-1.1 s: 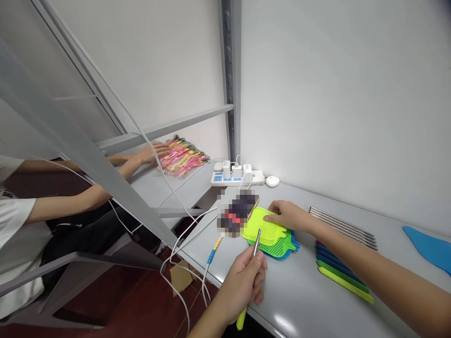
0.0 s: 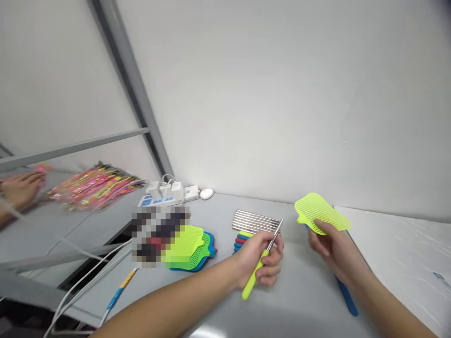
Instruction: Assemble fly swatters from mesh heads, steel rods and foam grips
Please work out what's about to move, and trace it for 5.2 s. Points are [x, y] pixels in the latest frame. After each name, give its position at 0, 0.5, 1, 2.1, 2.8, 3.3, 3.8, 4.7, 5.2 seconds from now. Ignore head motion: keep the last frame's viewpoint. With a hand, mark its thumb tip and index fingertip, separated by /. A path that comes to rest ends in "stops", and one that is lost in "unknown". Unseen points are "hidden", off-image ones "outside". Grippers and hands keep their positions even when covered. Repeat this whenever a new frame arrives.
lime mesh swatter head: [321, 214] [311, 233] [316, 232] [314, 236] [336, 245] [327, 251] [357, 219] [425, 208] hidden
telescopic steel rod with lime grip: [263, 259] [271, 288] [270, 287] [265, 292] [266, 288] [270, 297] [276, 277] [284, 237] [307, 241]
left hand: [279, 239]/[280, 252] [285, 259]/[288, 293] [285, 258]/[289, 290] [289, 266]/[295, 294] [293, 269]/[281, 294] [296, 275]/[298, 298] [289, 270]/[279, 290] [264, 242]/[254, 249] [265, 239]/[251, 243]
right hand: [316, 219]/[316, 228] [306, 241]/[316, 261] [308, 241]/[316, 256] [300, 253]/[315, 283] [301, 255]/[305, 267] [290, 267]/[293, 283] [328, 228]/[341, 248] [350, 216]/[356, 241] [336, 229]/[356, 259]

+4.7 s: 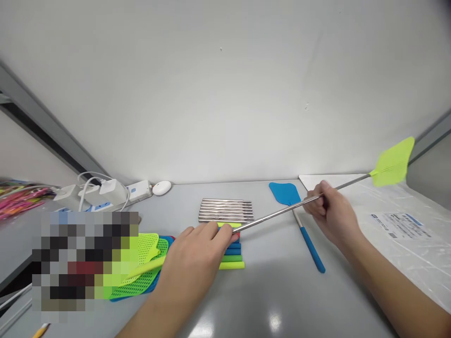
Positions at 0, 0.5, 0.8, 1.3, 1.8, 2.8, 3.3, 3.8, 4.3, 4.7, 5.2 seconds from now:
lime mesh swatter head: [393, 162] hidden hidden hidden hidden [409, 189] [419, 183] [435, 188] [413, 218] [407, 209] [374, 192]
telescopic steel rod with lime grip: [254, 223] [278, 222] [292, 204] [300, 221] [270, 242] [261, 213] [257, 205] [262, 212] [268, 238] [263, 236] [246, 221]
left hand: [231, 236]/[221, 247] [232, 232]/[217, 240] [221, 224]/[206, 233] [238, 251]/[244, 236] [236, 237]/[225, 264] [174, 209]/[177, 236] [154, 200]/[156, 227] [164, 204]/[177, 225] [208, 226]/[226, 258] [214, 224]/[227, 257] [181, 213]/[194, 236]
right hand: [316, 185]/[322, 208] [305, 202]/[323, 227] [332, 179]/[343, 204] [288, 210]/[301, 236] [274, 227]/[292, 255] [305, 192]/[317, 218] [319, 184]/[326, 210] [311, 193]/[316, 219] [288, 216]/[299, 247] [284, 215]/[290, 247] [324, 195]/[298, 193]

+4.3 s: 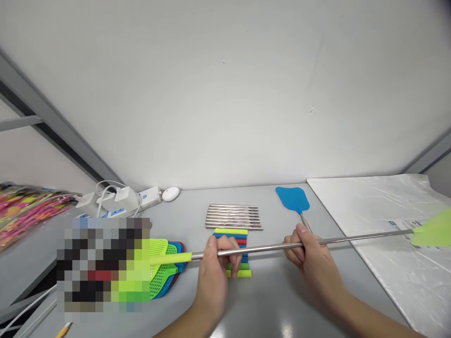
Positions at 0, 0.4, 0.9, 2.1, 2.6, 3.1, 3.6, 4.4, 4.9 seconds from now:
lime mesh swatter head: [435, 231] [427, 220] [389, 202] [367, 209] [318, 228] [346, 194] [319, 212] [296, 184] [272, 203]
telescopic steel rod with lime grip: [275, 247] [270, 244] [252, 229] [237, 235] [215, 260] [262, 228] [256, 257] [321, 250] [305, 258]
left hand: [214, 234]/[232, 266] [220, 231]/[233, 265] [189, 220]/[200, 244] [205, 223]/[214, 252] [228, 239]/[239, 276] [204, 223]/[216, 246] [214, 243]/[235, 268] [277, 304]/[284, 308] [301, 319]/[312, 301]
right hand: [295, 224]/[308, 257] [291, 223]/[298, 256] [334, 201]/[306, 199] [339, 211]/[317, 196] [291, 236]/[268, 229] [330, 197]/[312, 198] [301, 221]/[276, 225] [302, 196]/[294, 214] [292, 212]/[292, 217]

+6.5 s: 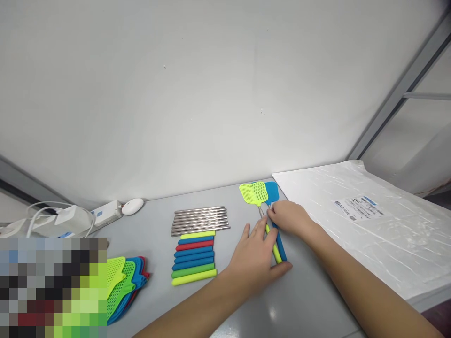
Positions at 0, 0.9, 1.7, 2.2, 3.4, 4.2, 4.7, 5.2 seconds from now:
lime foam grip: [195, 277] [195, 277] [201, 287] [224, 302] [199, 275] [218, 260] [230, 251] [228, 258]
telescopic steel rod: hidden hidden [198, 215] [197, 211] [237, 230] [231, 267] [238, 230] [234, 240]
left hand: [293, 267]/[281, 229] [253, 289]/[248, 277] [204, 303]/[197, 291] [217, 316]/[218, 305] [206, 270]/[217, 269] [217, 298]/[221, 296] [205, 299]/[211, 287] [208, 304]/[215, 296]
right hand: [270, 218]/[273, 212] [263, 203]/[275, 217] [191, 216]/[196, 217] [193, 213]/[195, 204] [222, 230]/[238, 238] [224, 248]/[209, 273] [229, 209]/[233, 227] [221, 230]/[231, 246]

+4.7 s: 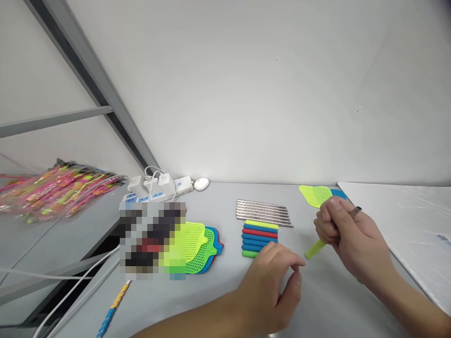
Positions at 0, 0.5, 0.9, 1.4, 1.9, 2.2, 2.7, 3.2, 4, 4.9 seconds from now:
lime foam grip: [321, 244] [311, 251] [315, 255] [313, 260] [307, 266] [313, 270] [324, 277] hidden hidden [303, 253]
telescopic steel rod: [340, 226] [324, 236] [332, 236] [320, 239] [316, 249] [326, 248] [330, 238] [300, 246] [289, 250] [274, 235]
lime mesh swatter head: [184, 243] [184, 243] [184, 243] [188, 243] [189, 246] [248, 216] [276, 218] [239, 215] hidden [222, 206]
left hand: [296, 280]/[306, 271] [300, 286]/[311, 281] [247, 275]/[260, 262] [156, 286]/[186, 257] [159, 277]/[177, 263] [228, 247]/[244, 252] [285, 254]/[277, 220] [254, 219]/[266, 218] unknown
right hand: [329, 202]/[328, 222] [307, 221]/[315, 240] [318, 221]/[326, 244] [302, 236]/[303, 243] [300, 245]/[298, 254] [308, 249]/[297, 236] [300, 232]/[302, 245] [294, 246]/[277, 245] [289, 254]/[269, 244] [288, 254]/[288, 262]

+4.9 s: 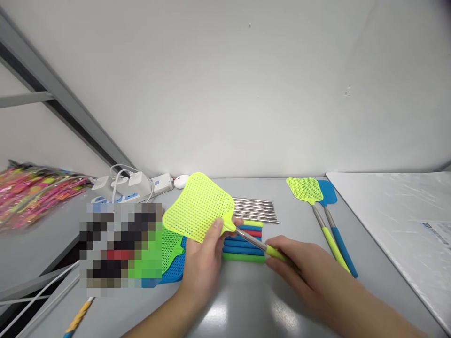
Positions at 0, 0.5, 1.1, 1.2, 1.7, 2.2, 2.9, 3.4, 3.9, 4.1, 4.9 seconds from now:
lime foam grip: [283, 258] [280, 271] [276, 261] [278, 255] [283, 266] hidden hidden [345, 232] [351, 211] [353, 203] [371, 203]
telescopic steel rod: [252, 240] [249, 245] [247, 242] [250, 237] [256, 244] [238, 217] [237, 234] [211, 215] [196, 225] [188, 222] [179, 224]
lime mesh swatter head: [199, 207] [197, 205] [192, 216] [197, 210] [210, 208] [158, 187] [135, 218] [45, 199] outside outside hidden
left hand: [224, 221]/[232, 217] [222, 219]/[234, 223] [225, 221]/[247, 221] [220, 217]/[241, 216] [238, 227]/[250, 224] [194, 197]/[202, 195] [241, 230]/[249, 233] [178, 204]/[191, 209] [196, 206]/[190, 241] [188, 199]/[189, 229] [194, 205]/[190, 237]
right hand: [267, 262]/[268, 268] [265, 253]/[264, 284] [263, 258]/[262, 265] [266, 254]/[261, 254] [265, 251]/[267, 271] [279, 239]/[281, 246] [271, 243]/[279, 251] [287, 227]/[299, 235] [294, 218]/[305, 225] [308, 206]/[317, 212] [304, 210]/[317, 217]

